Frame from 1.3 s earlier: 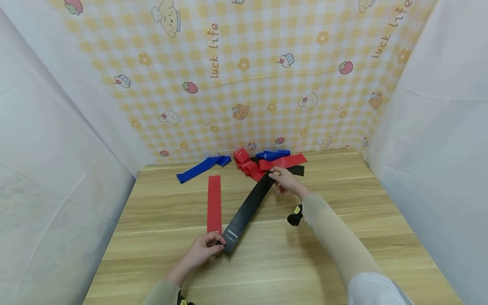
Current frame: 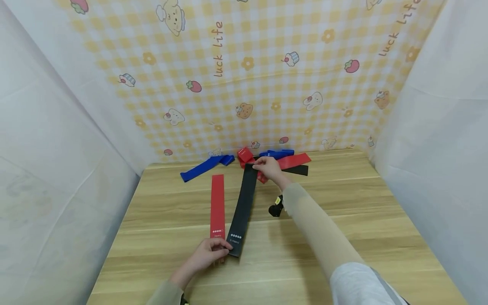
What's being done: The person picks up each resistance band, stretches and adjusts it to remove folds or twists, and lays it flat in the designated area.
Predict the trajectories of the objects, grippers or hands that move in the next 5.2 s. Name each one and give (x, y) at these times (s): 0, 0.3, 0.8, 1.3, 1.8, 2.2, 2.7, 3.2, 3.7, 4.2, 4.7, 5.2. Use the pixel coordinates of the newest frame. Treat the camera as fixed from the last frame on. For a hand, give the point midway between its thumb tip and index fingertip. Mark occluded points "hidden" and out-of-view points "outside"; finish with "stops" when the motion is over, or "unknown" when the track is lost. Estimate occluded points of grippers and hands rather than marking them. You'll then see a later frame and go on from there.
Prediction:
right hand: (251, 166) (249, 166) (247, 166) (244, 165) (241, 167) (238, 168) (236, 170) (236, 170) (236, 173) (234, 176) (231, 178) (231, 179)

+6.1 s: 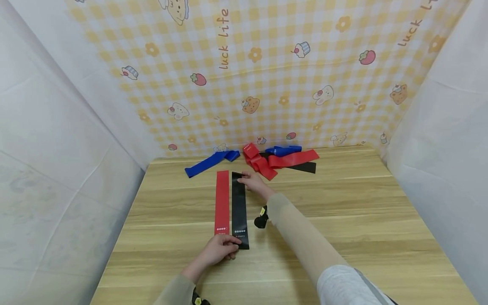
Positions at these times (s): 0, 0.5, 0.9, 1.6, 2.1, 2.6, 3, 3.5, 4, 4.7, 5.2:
left hand: (237, 248) (237, 248) (237, 247) (238, 248) (237, 247) (241, 235) (253, 203) (258, 189) (262, 190) (253, 178) (251, 177)
right hand: (237, 176) (238, 175) (238, 176) (239, 175) (240, 178) (263, 173) (272, 179) (270, 179) (267, 179) (252, 180) (259, 176)

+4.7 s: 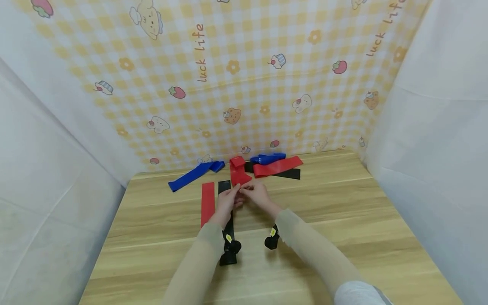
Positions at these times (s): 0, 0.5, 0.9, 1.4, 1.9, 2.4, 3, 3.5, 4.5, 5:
red resistance band: (239, 174) (240, 179) (241, 182) (241, 190) (243, 207) (250, 218) (249, 225) stops
left hand: (238, 187) (235, 187) (238, 189) (227, 201) (221, 225) (210, 240) (206, 240) (204, 238) (199, 229) (200, 234)
right hand: (237, 190) (244, 185) (240, 180) (243, 171) (260, 181) (278, 196) (281, 208) (284, 209) (283, 211) (284, 214)

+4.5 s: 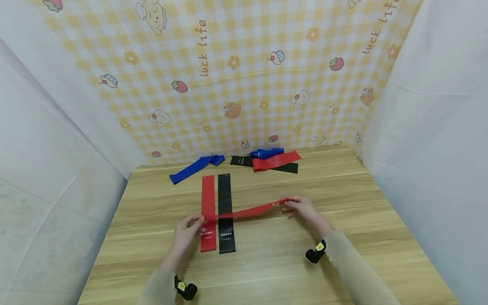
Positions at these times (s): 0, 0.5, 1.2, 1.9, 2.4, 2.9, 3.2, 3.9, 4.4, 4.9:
red resistance band: (246, 213) (247, 216) (246, 218) (240, 220) (235, 217) (236, 213) (239, 213) (241, 208) stops
left hand: (200, 219) (201, 224) (199, 219) (197, 202) (198, 190) (200, 183) (206, 179) (218, 169) (222, 166) (225, 166)
right hand: (281, 203) (282, 206) (281, 210) (275, 230) (267, 235) (266, 240) (264, 245) (256, 249) (251, 247) (248, 246)

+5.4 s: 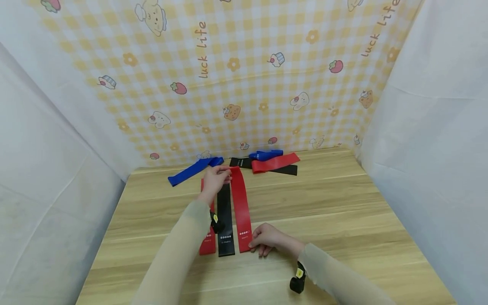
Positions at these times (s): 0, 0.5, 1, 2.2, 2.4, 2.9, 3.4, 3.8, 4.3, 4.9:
left hand: (227, 169) (227, 176) (229, 183) (234, 189) (235, 188) (232, 186) (236, 191) (240, 189) (246, 186) (247, 183)
right hand: (247, 248) (247, 248) (247, 249) (250, 251) (250, 251) (250, 251) (250, 246) (254, 198) (251, 183) (248, 178)

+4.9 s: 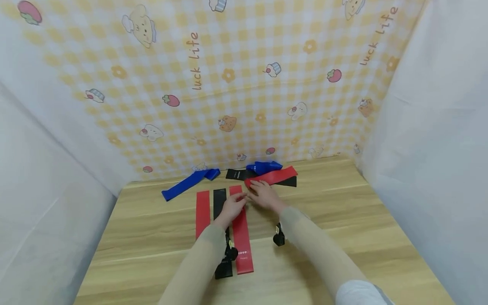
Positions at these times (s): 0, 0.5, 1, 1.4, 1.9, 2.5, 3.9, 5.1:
red resistance band: (271, 177) (277, 182) (263, 186) (258, 185) (253, 185) (256, 221) (246, 248) (245, 230)
left hand: (245, 196) (252, 195) (251, 191) (247, 192) (235, 189) (220, 220) (205, 252) (208, 255)
right hand: (245, 190) (250, 188) (255, 189) (260, 187) (264, 185) (274, 217) (285, 239) (279, 204)

